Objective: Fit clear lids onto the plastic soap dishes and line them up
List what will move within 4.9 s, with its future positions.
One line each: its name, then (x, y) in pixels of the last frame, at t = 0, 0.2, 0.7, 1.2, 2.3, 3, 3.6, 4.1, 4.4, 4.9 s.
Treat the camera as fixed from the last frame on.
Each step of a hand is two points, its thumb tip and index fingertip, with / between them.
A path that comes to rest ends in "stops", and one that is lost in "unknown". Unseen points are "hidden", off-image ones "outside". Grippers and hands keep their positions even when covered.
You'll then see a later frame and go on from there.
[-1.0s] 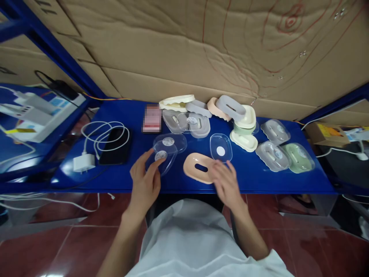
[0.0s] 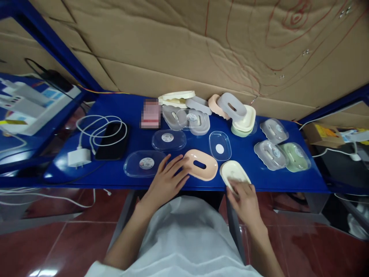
clear lid with sticker: (145, 163) (145, 163) (145, 163) (145, 163) (145, 163) (145, 163) (145, 163) (152, 164) (185, 169) (174, 163)
peach soap dish insert: (200, 165) (192, 156) (194, 162) (195, 164) (196, 163) (194, 162) (198, 167) (303, 129) (289, 129) (288, 130)
clear lid with sticker: (220, 145) (220, 145) (220, 145) (220, 145) (198, 163) (194, 161) (199, 167) (304, 127) (290, 128) (289, 130)
cream soap dish base: (235, 175) (221, 173) (197, 175) hidden hidden hidden hidden hidden hidden hidden
left hand: (183, 175)/(191, 170) (182, 169)/(187, 165) (182, 174)/(187, 171) (189, 178)/(192, 173) (189, 176)/(191, 160) (188, 176)/(190, 162) (188, 180)/(191, 167) (162, 171)/(164, 166) (187, 182)/(193, 174) (177, 176)/(182, 167)
right hand: (228, 188)/(227, 181) (218, 189)/(215, 180) (208, 180)/(206, 172) (211, 172)/(206, 161) (210, 180)/(214, 171) (205, 177)/(203, 162) (206, 181)/(207, 161) (296, 128)/(313, 128) (285, 133)/(293, 133) (239, 135)/(242, 125)

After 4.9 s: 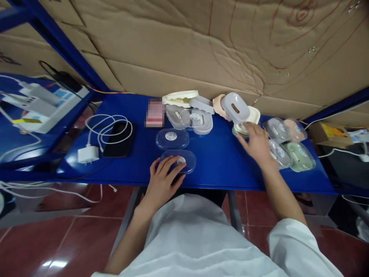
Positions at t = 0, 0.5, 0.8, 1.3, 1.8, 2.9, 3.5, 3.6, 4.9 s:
clear lid with sticker: (178, 162) (160, 161) (160, 161) (160, 161) (160, 161) (160, 161) (160, 161) (161, 162) (195, 161)
cream soap dish base: (250, 118) (247, 137) (214, 152) (209, 160) (205, 166) (203, 179) hidden hidden hidden
gray soap dish insert: (235, 108) (235, 108) (235, 108) (235, 108) (255, 134) (202, 165) (204, 165) (204, 166) (194, 162)
left hand: (181, 174)/(186, 166) (170, 173)/(175, 165) (204, 180)/(212, 170) (200, 173)/(213, 166) (205, 180)/(208, 172) (194, 177)/(198, 173) (191, 179)/(200, 172) (174, 175)/(177, 163) (191, 177)/(189, 166)
right hand: (242, 134)/(246, 125) (245, 149)/(245, 144) (224, 171)/(217, 166) (227, 171)/(228, 157) (247, 143)/(257, 133) (212, 184)/(210, 173) (213, 183)/(208, 172) (214, 183)/(207, 172) (206, 178)/(202, 163)

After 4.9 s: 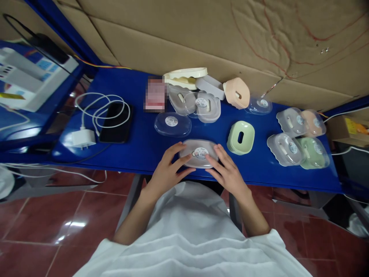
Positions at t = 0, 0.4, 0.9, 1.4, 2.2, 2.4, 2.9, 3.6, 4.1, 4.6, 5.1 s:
clear lid with sticker: (199, 152) (202, 154) (217, 151) (264, 126) stops
gray soap dish insert: (199, 154) (201, 156) (216, 153) (264, 128) stops
green soap dish insert: (241, 138) (241, 138) (241, 138) (235, 146) (176, 153) (187, 151) (187, 155) (187, 152) (180, 152) (204, 148) (207, 150)
clear lid with sticker: (202, 103) (202, 103) (202, 103) (202, 103) (201, 113) (210, 115) (217, 113) hidden hidden (244, 145) (244, 145)
gray soap dish insert: (208, 108) (208, 108) (208, 108) (208, 108) (208, 108) (208, 108) (211, 106) (221, 105) (222, 117) stops
cream soap dish base: hidden hidden hidden hidden hidden hidden hidden (205, 105) (206, 128) (209, 160) (206, 161)
left hand: (193, 168)/(193, 157) (195, 169)/(197, 158) (194, 171)/(197, 155) (227, 168)/(230, 155) (168, 166)/(165, 157) (177, 164)/(175, 156) (183, 165)/(176, 157) (183, 163)/(178, 155) (175, 163)/(169, 157) (198, 160)/(192, 153) (196, 162)/(196, 155)
right hand: (209, 170)/(206, 155) (211, 172)/(211, 159) (221, 166)/(230, 149) (256, 134)/(270, 121) (208, 131)/(208, 114) (212, 124)/(222, 106) (208, 123)/(204, 108) (219, 117)/(213, 111) (217, 143)/(213, 140) (224, 159)/(224, 144) (217, 163)/(215, 150)

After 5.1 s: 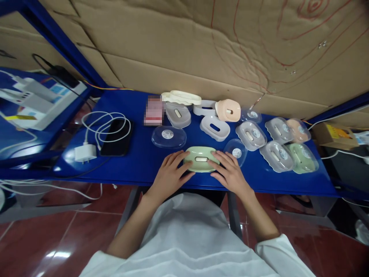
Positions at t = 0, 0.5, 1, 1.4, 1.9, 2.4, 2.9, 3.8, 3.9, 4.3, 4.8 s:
green soap dish insert: (201, 158) (197, 163) (197, 164) (197, 165) (201, 166) (297, 125) stops
clear lid with sticker: (236, 152) (232, 158) (216, 157) (197, 163) (202, 165) (299, 124) stops
gray soap dish insert: (215, 128) (215, 128) (215, 128) (215, 128) (215, 128) (215, 128) (215, 128) (215, 128) (210, 144) (204, 155) (197, 152)
clear lid with sticker: (169, 136) (169, 136) (169, 136) (169, 136) (169, 136) (169, 136) (168, 137) (163, 144) stops
peach soap dish insert: (228, 111) (228, 111) (228, 111) (228, 111) (228, 111) (228, 111) (228, 111) (228, 120) (228, 120) (232, 113) (228, 115)
cream soap dish base: hidden hidden hidden hidden hidden hidden hidden (218, 125) (217, 126) (220, 129) (215, 153)
left hand: (192, 171)/(192, 165) (187, 175)/(187, 164) (188, 177)/(187, 160) (189, 178)/(189, 166) (187, 179)/(189, 166) (185, 173)/(189, 166) (176, 159)/(175, 145) (189, 162)/(195, 152) (200, 163)/(208, 153) (197, 165)/(201, 162) (192, 166)/(197, 162)
right hand: (213, 171)/(210, 159) (244, 174)/(238, 163) (219, 169)/(225, 155) (203, 179)/(201, 166) (206, 179)/(209, 160) (295, 126)/(310, 124) (252, 137)/(259, 125) (223, 135)/(227, 123) (222, 132)/(225, 124) (227, 132)/(224, 126) (229, 163)/(218, 156)

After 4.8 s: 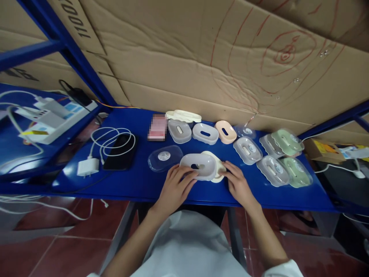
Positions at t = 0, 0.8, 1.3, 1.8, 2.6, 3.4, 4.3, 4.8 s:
gray soap dish insert: (198, 166) (207, 167) (204, 165) (203, 162) (201, 155) (198, 153) (272, 147) (263, 148)
clear lid with sticker: (165, 158) (165, 158) (167, 156) (204, 158) (201, 152) (198, 150) (274, 145) (265, 146)
cream soap dish base: (215, 167) (209, 178) (203, 176) hidden hidden hidden hidden hidden
left hand: (193, 180)/(198, 176) (205, 178)/(205, 175) (174, 166)/(180, 154) (200, 170)/(204, 163) (189, 161)/(195, 156) (189, 158)/(193, 154) (191, 164)/(198, 163) (191, 168)/(195, 171)
right hand: (229, 177)/(217, 170) (221, 177)/(214, 167) (216, 150)/(209, 147) (205, 175)/(203, 154) (207, 169)/(206, 152) (204, 167)/(203, 150) (270, 156)/(284, 146) (261, 153)/(270, 142)

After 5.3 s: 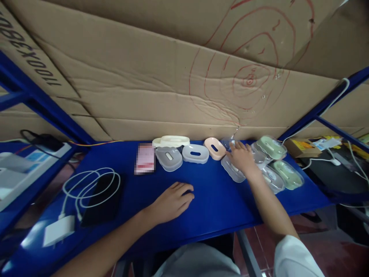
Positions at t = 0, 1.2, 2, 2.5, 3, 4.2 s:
gray soap dish insert: (195, 153) (195, 153) (197, 161) (191, 178) stops
cream soap dish base: (174, 141) (173, 141) (193, 185) (192, 190) (195, 190) hidden
clear lid with sticker: (231, 144) (231, 144) (231, 144) (231, 144) (230, 143) (191, 177)
left hand: (189, 198)/(192, 200) (178, 179)/(181, 166) (187, 197)/(190, 192) (185, 189)/(186, 186) (185, 191)/(188, 188) (188, 190)/(189, 172)
right hand: (225, 150)/(228, 144) (180, 144)/(179, 143) (202, 171)/(198, 165) (198, 193)/(194, 187) (229, 150)/(226, 140) (191, 192)/(188, 169)

